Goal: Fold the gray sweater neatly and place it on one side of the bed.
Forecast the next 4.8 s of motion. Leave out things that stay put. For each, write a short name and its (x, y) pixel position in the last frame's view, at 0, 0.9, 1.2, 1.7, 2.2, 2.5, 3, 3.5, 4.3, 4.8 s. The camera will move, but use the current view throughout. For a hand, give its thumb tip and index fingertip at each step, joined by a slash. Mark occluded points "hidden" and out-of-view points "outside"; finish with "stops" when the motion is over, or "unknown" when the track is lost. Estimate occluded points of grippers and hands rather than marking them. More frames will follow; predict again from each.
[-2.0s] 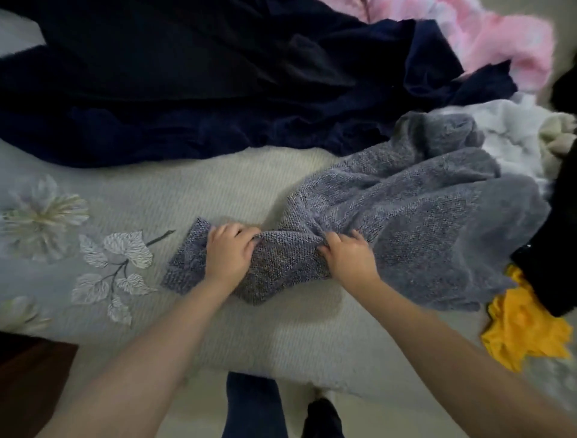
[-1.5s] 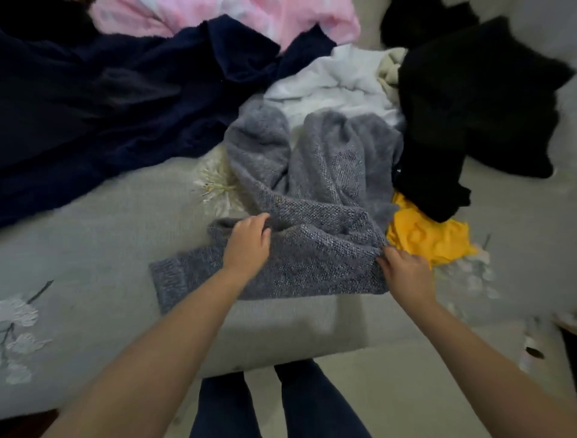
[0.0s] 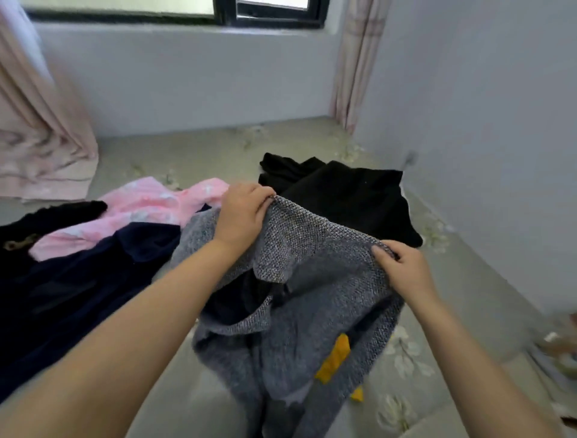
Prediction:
gray hooded zip sweater: (302, 307) (303, 369) (323, 341) (317, 351) (314, 363) (302, 326) outside outside outside outside
left hand: (268, 195)/(267, 197) (274, 335)/(257, 329) (308, 233)/(297, 215) (296, 317)/(294, 316) (274, 318)/(279, 279) (213, 268)/(212, 246) unknown
right hand: (374, 246)/(370, 247) (352, 361)/(359, 348) (391, 297)/(393, 310) (376, 363)/(376, 364) (379, 315)/(380, 318) (381, 242)/(376, 246) unknown

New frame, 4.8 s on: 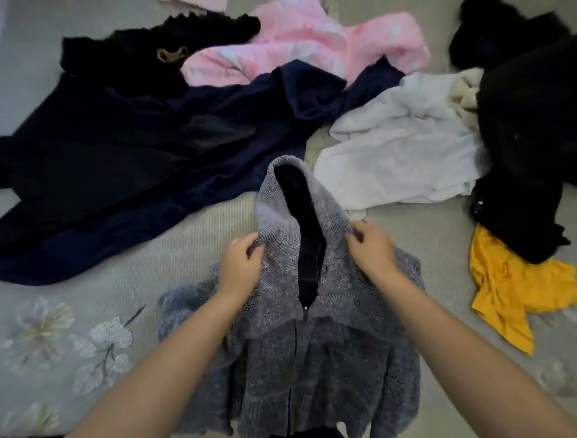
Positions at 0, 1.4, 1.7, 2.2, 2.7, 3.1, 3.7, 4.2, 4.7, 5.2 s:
gray hooded zip sweater: (298, 352) (293, 254) (313, 245) (313, 244) (324, 254) (316, 259) (302, 269) (292, 263) (176, 246) (212, 229)
left hand: (259, 239)/(258, 230) (318, 265)/(305, 233) (389, 243)/(378, 209) (323, 306)/(309, 295) (301, 334)/(294, 319) (249, 366)/(226, 357) (99, 397)/(96, 386) (97, 327)/(100, 319) outside (42, 260)/(27, 269)
right hand: (348, 229)/(344, 229) (481, 229)/(477, 222) (563, 151)/(550, 151) (393, 307)/(410, 300) (435, 324)/(450, 312) (333, 375)/(343, 358) (333, 358)/(341, 339) (215, 287)/(204, 251) (151, 231)/(156, 203) (139, 197)/(156, 184)

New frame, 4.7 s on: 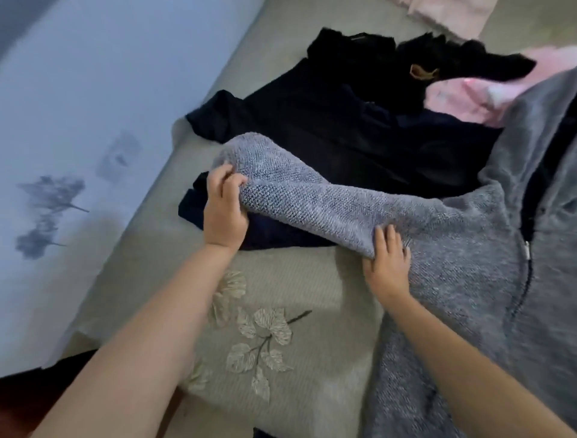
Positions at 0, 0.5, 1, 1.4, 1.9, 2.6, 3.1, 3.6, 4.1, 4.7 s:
gray hooded zip sweater: (491, 316) (473, 291) (463, 269) (475, 293) outside (518, 327) (533, 323) (541, 333) outside (529, 313)
left hand: (246, 191)/(246, 176) (245, 230)/(224, 230) (241, 219)/(230, 223) (266, 177)/(261, 176) outside (449, 300)/(439, 269) (534, 308)/(509, 271) (564, 337)/(558, 299) (474, 300)/(461, 271) (461, 278)/(450, 251)
right hand: (366, 251)/(379, 223) (350, 206)/(363, 198) (338, 192)/(340, 174) (380, 233)/(383, 210) outside outside outside outside outside outside

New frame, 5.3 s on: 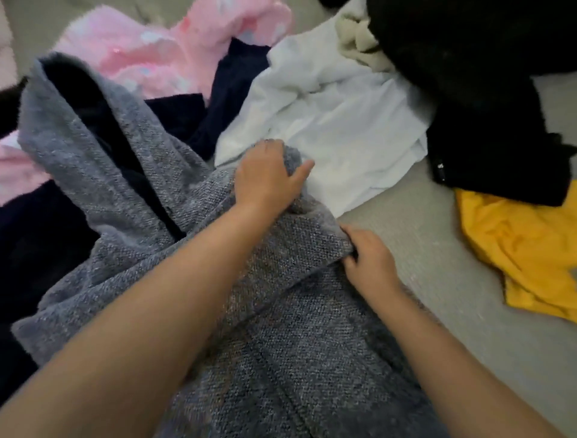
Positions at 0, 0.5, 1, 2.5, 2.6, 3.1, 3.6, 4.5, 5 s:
gray hooded zip sweater: (234, 307) (249, 286) (240, 299) (235, 322) (259, 329) (262, 352) (271, 338) (271, 338) (279, 341)
left hand: (306, 158)/(282, 156) (304, 136)/(300, 136) (201, 219)/(183, 200) (103, 300)/(92, 282) (108, 323)/(95, 302) (191, 339)/(186, 341) outside/(226, 409) outside outside
right hand: (346, 253)/(339, 225) (362, 254)/(357, 243) (262, 217)/(255, 196) (259, 234)/(230, 264) (286, 263)/(257, 273) (291, 273)/(280, 260) (374, 380)/(364, 337) outside/(447, 428) outside

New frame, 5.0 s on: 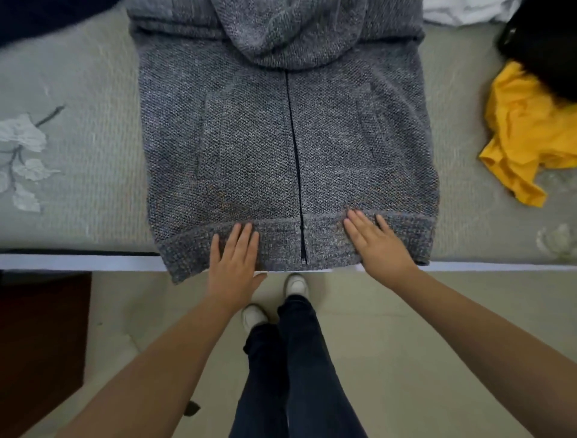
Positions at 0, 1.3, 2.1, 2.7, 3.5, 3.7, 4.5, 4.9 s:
gray hooded zip sweater: (290, 104) (267, 129) (283, 126) (283, 129) (291, 133) (293, 130) (373, 175) (378, 170)
left hand: (256, 293)/(245, 243) (104, 259)/(108, 185) outside outside/(100, 15) (140, 52)/(134, 41) (126, 66)/(133, 52) (245, 138)/(285, 105) (308, 123)/(364, 120)
right hand: (360, 241)/(346, 213) (401, 218)/(359, 158) outside outside (232, 64)/(264, 71) (221, 158)/(201, 94) (470, 205)/(462, 206) (246, 212)/(325, 212)

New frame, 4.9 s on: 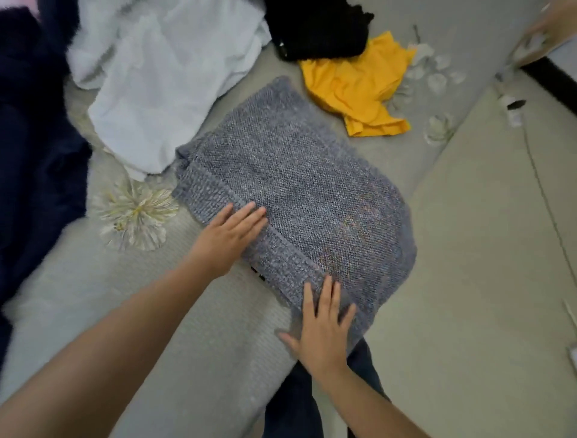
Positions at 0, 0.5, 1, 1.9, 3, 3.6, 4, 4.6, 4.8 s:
gray hooded zip sweater: (302, 203) (301, 196) (328, 184) outside outside outside outside outside outside
left hand: (237, 243)/(270, 210) (244, 225)/(275, 200) (268, 207)/(284, 184) outside outside outside outside outside outside
right hand: (270, 346)/(311, 282) (301, 313)/(322, 260) (381, 294)/(376, 236) outside outside outside outside outside outside

